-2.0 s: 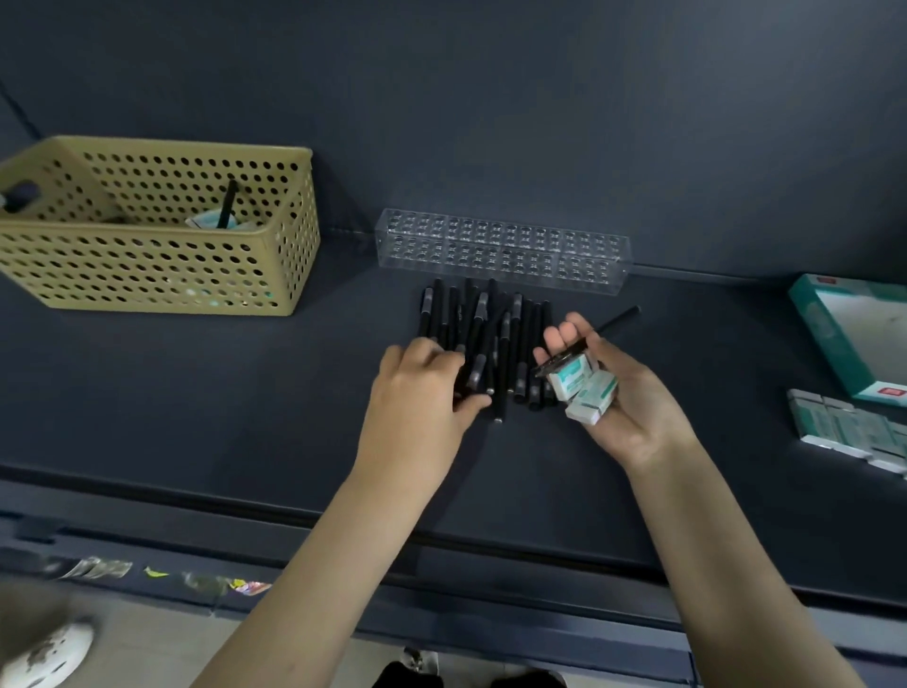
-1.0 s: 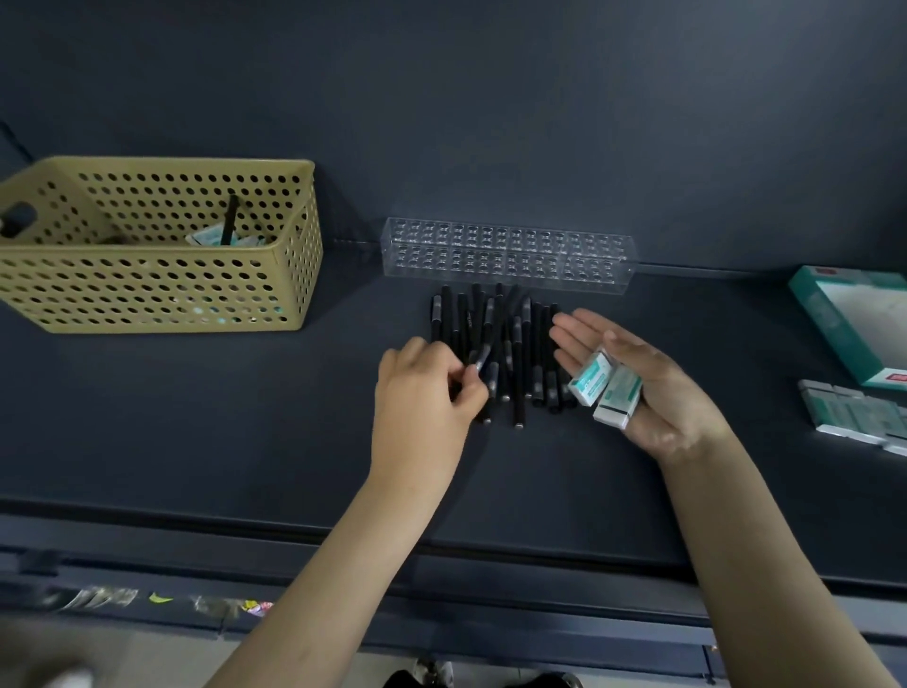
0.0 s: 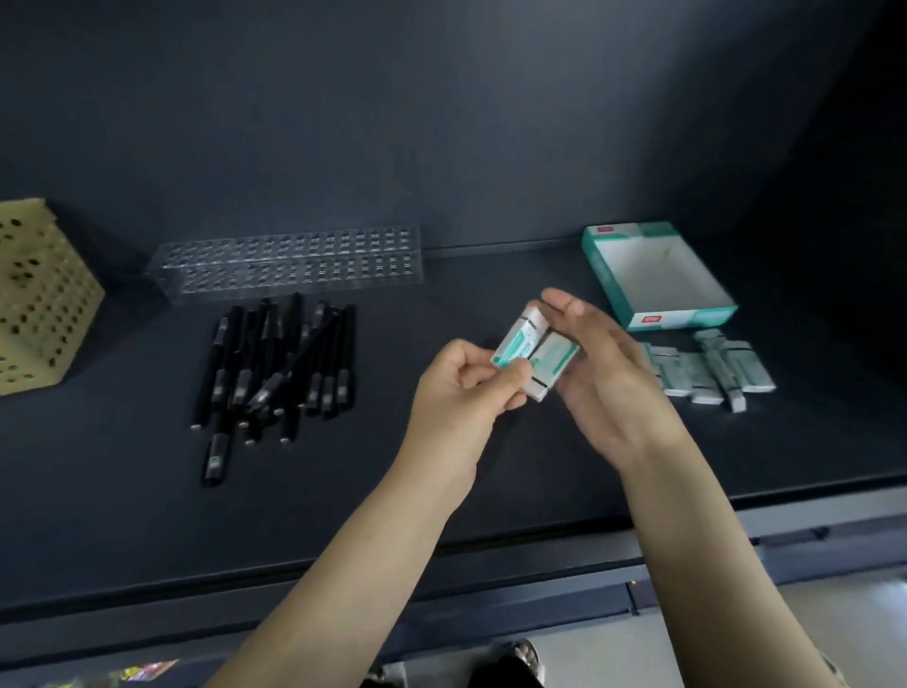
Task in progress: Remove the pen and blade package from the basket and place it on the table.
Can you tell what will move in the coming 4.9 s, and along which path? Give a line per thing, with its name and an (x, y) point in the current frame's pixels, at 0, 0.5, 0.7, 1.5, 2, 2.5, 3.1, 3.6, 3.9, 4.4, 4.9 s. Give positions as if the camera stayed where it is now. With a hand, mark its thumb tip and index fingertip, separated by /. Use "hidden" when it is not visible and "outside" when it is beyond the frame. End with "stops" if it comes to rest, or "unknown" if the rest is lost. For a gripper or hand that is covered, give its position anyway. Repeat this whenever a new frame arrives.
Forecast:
yellow perforated basket: (40, 295) (40, 295) (40, 295) (40, 295) (40, 295) (62, 312) (53, 303) (46, 300) (52, 299) (44, 298) (31, 294)
white and teal blade package: (519, 339) (612, 340) (613, 338) hidden hidden hidden hidden hidden hidden hidden hidden
white and teal blade package: (550, 365) (686, 347) (683, 350) hidden hidden hidden hidden hidden hidden hidden hidden
left hand: (527, 365)/(506, 373) (618, 353)/(596, 365) (627, 358)/(592, 369) outside outside outside outside outside outside outside outside
right hand: (570, 307)/(539, 298) (693, 339)/(694, 324) (683, 339)/(682, 324) (157, 233)/(151, 205) outside outside outside outside outside outside outside

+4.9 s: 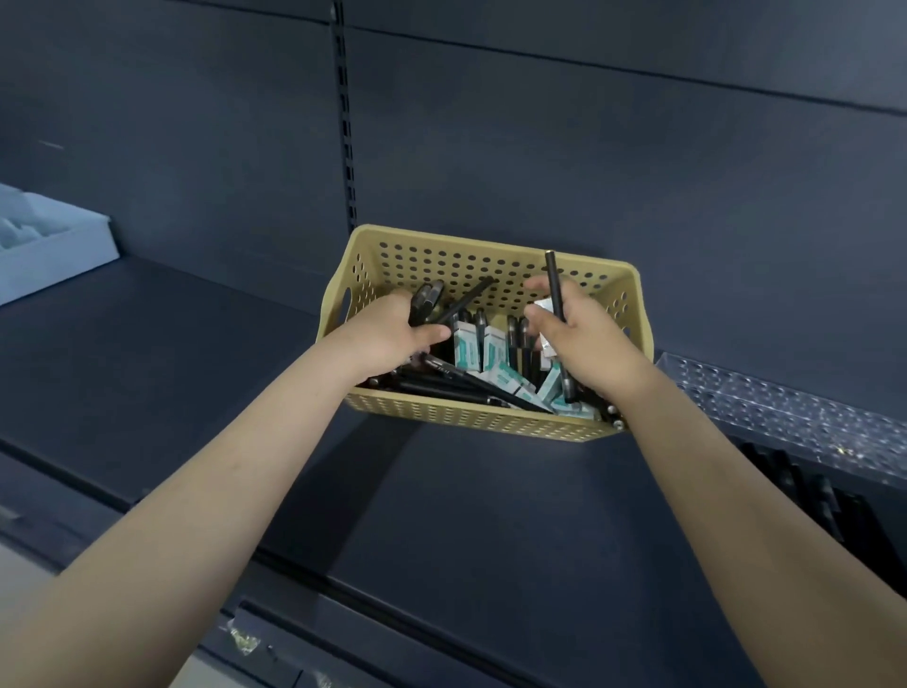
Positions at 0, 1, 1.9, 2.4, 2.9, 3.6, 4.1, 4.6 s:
yellow perforated basket: (485, 333) (479, 358) stops
small bunch of black pens: (432, 309) (480, 252) outside outside outside outside outside (845, 552)
white and teal blade package: hidden (504, 267) outside outside outside outside hidden hidden
black pen: (558, 312) (677, 269) outside outside outside outside outside outside
white and teal blade package: (546, 323) (642, 272) outside outside hidden hidden hidden hidden
left hand: (448, 324)/(434, 316) (494, 214)/(503, 233) outside outside outside outside outside (892, 530)/(884, 537)
right hand: (530, 300)/(521, 279) (646, 219)/(632, 246) outside outside outside outside outside outside

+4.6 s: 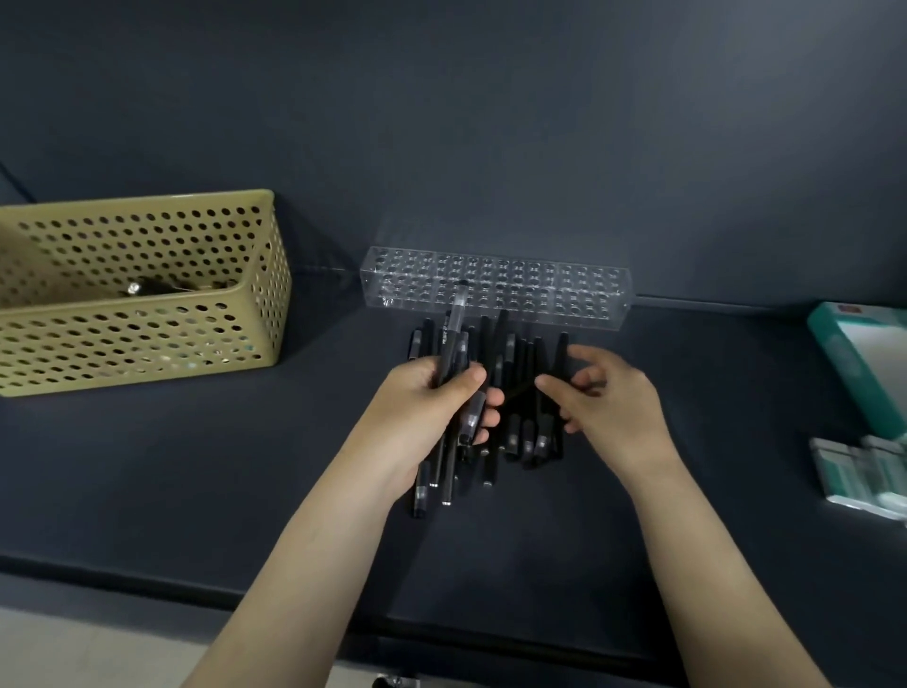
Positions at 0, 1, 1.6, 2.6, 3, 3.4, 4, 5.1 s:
yellow perforated basket: (142, 292) (142, 292) (142, 292) (142, 292) (137, 290) (123, 282) (98, 278) (72, 274)
small bunch of black pens: (453, 397) (470, 378) (469, 389) hidden hidden hidden hidden hidden
black pen: (558, 390) (573, 400) (577, 395) hidden hidden hidden hidden hidden
large bunch of black pens: hidden hidden hidden hidden hidden (105, 336) (100, 340) (37, 280)
few white and teal blade packages: hidden hidden hidden hidden hidden hidden (132, 307) (161, 319)
left hand: (480, 368)/(487, 376) (475, 363)/(453, 330) (437, 379)/(432, 362) (26, 208)/(50, 200) (89, 290)/(111, 258) (85, 344)/(99, 285) (78, 367)/(104, 336) (69, 284)/(14, 303)
right hand: (541, 372)/(564, 344) (539, 358)/(562, 332) (558, 381)/(583, 344) (95, 226)/(122, 212) (119, 286)/(183, 284) (132, 309)/(175, 272) (119, 325)/(144, 306) (162, 343)/(167, 312)

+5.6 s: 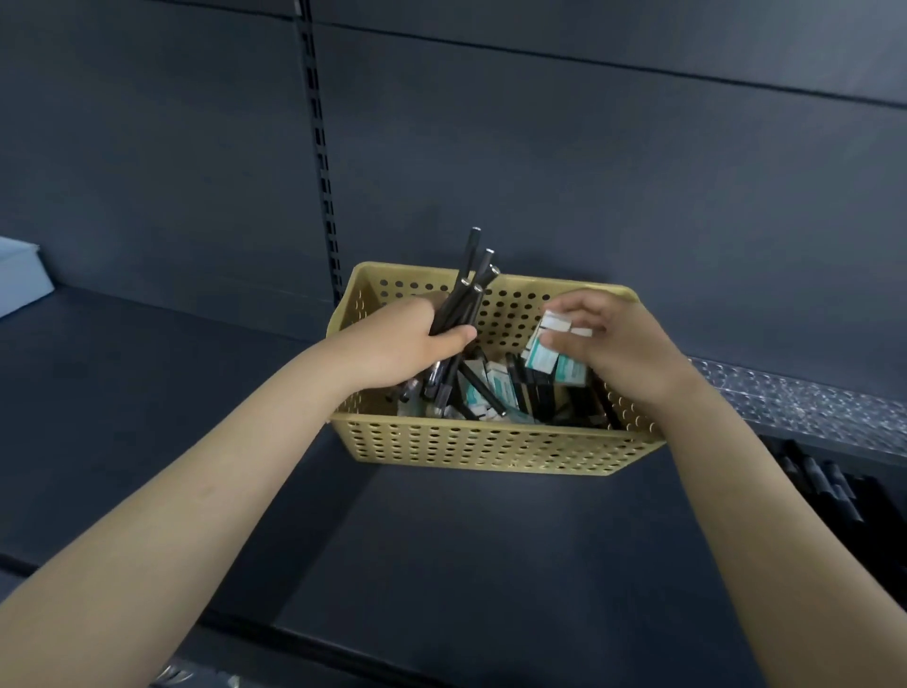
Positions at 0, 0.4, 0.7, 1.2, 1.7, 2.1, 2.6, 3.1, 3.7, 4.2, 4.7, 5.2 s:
yellow perforated basket: (499, 372) (471, 373) stops
large bunch of black pens: (456, 321) (440, 270) (480, 244) (724, 269) outside outside outside (900, 507) outside (891, 531) (868, 523) (863, 532)
few white and teal blade packages: (557, 348) (564, 308) (591, 284) (844, 350) outside outside outside stops
left hand: (476, 323)/(468, 327) (465, 260)/(466, 276) (504, 228)/(508, 246) (756, 244)/(749, 278) outside outside outside outside outside outside/(869, 499) (865, 480)/(810, 439) (853, 493)/(783, 450)
right hand: (538, 333)/(539, 307) (553, 280)/(548, 265) (585, 252)/(571, 241) (811, 319)/(787, 302) outside outside outside outside outside outside outside outside

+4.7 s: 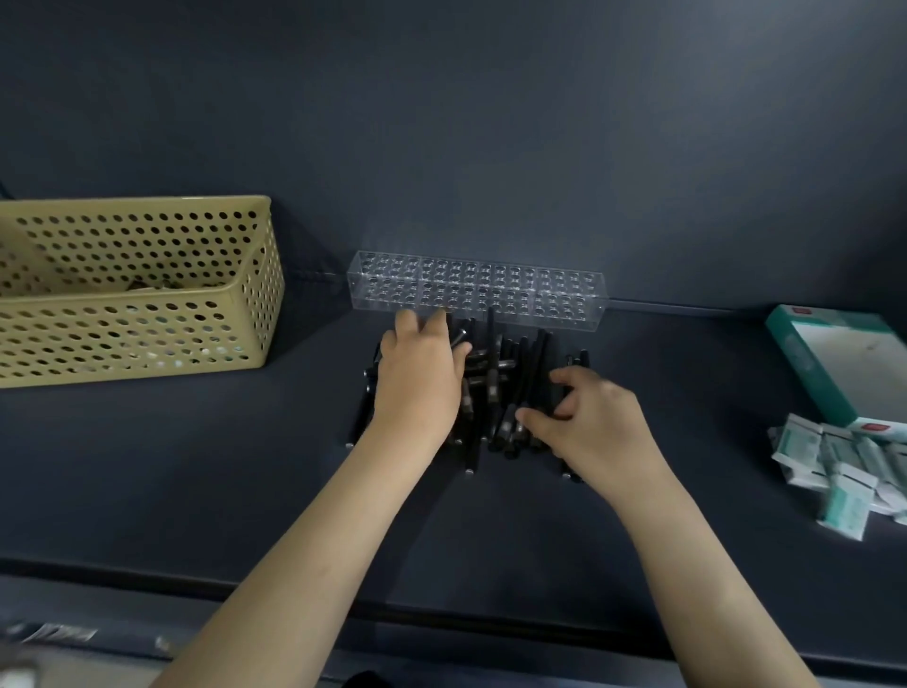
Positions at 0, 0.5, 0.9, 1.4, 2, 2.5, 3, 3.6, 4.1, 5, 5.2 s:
yellow perforated basket: (138, 291) (138, 291) (138, 291) (138, 291) (138, 291) (164, 292) (147, 285) (172, 291) (154, 287) (133, 282) (133, 282)
bunch of black pens: hidden hidden hidden hidden hidden hidden hidden hidden (67, 268) (18, 227) (19, 216)
white and teal blade package: hidden hidden hidden hidden hidden hidden (36, 279) (36, 279) (46, 280) outside outside
bunch of black pens: hidden hidden hidden hidden hidden hidden (163, 272) (178, 279) (171, 268) (139, 220) (153, 199)
white and teal blade package: hidden hidden hidden hidden hidden hidden hidden hidden hidden (120, 218) (133, 193)
left hand: (464, 336)/(439, 309) (450, 350)/(423, 323) (454, 354)/(424, 364) (459, 373)/(418, 321) (88, 218)/(106, 192) (70, 255)/(99, 239) (65, 284)/(70, 234) (120, 268)/(113, 254) (120, 279)/(131, 273) (62, 223)/(97, 219) (59, 203)/(99, 197)
right hand: (518, 404)/(545, 368) (515, 396)/(518, 352) (508, 387)/(505, 364) (511, 393)/(515, 355) (191, 218)/(196, 209) (148, 261)/(186, 260) (117, 309)/(194, 252) (119, 311)/(198, 301) (117, 300)/(163, 287) (74, 223)/(132, 227) (108, 204)/(130, 210)

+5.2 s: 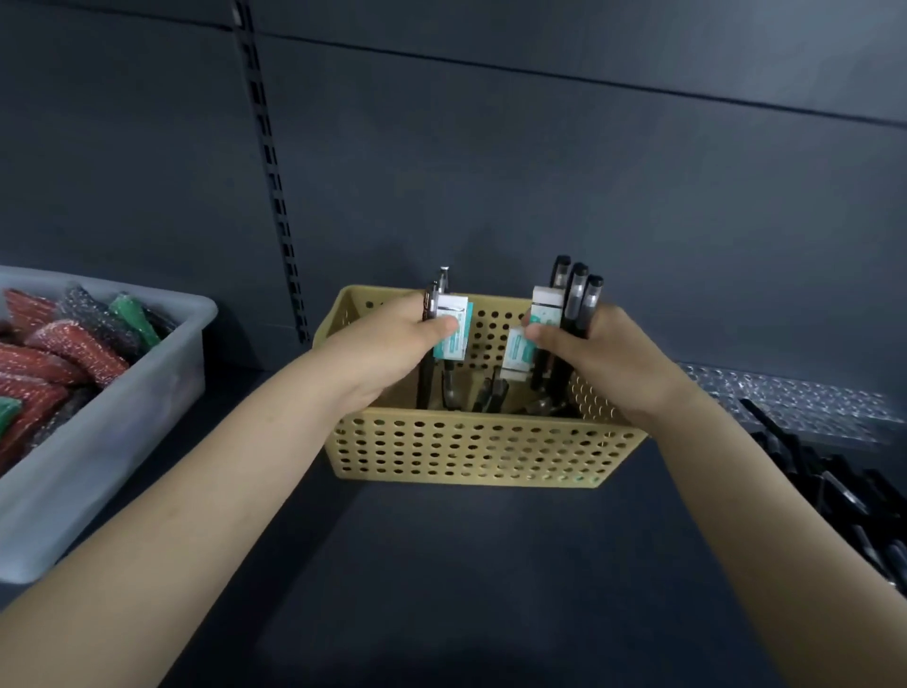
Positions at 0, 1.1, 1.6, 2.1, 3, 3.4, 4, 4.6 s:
bunch of black pens: (432, 333) (748, 299) (868, 470) (877, 520) (755, 507) (730, 494) stops
white and teal blade package: (452, 326) (875, 303) outside outside outside outside outside outside
bunch of black pens: (570, 323) outside outside outside outside outside outside outside
white and teal blade package: (543, 315) (899, 316) outside outside outside outside outside outside
left hand: (456, 318)/(464, 307) (824, 275)/(807, 281) outside outside (815, 501)/(749, 446) outside outside outside
right hand: (522, 325)/(518, 327) (862, 297)/(830, 308) outside outside outside outside outside outside

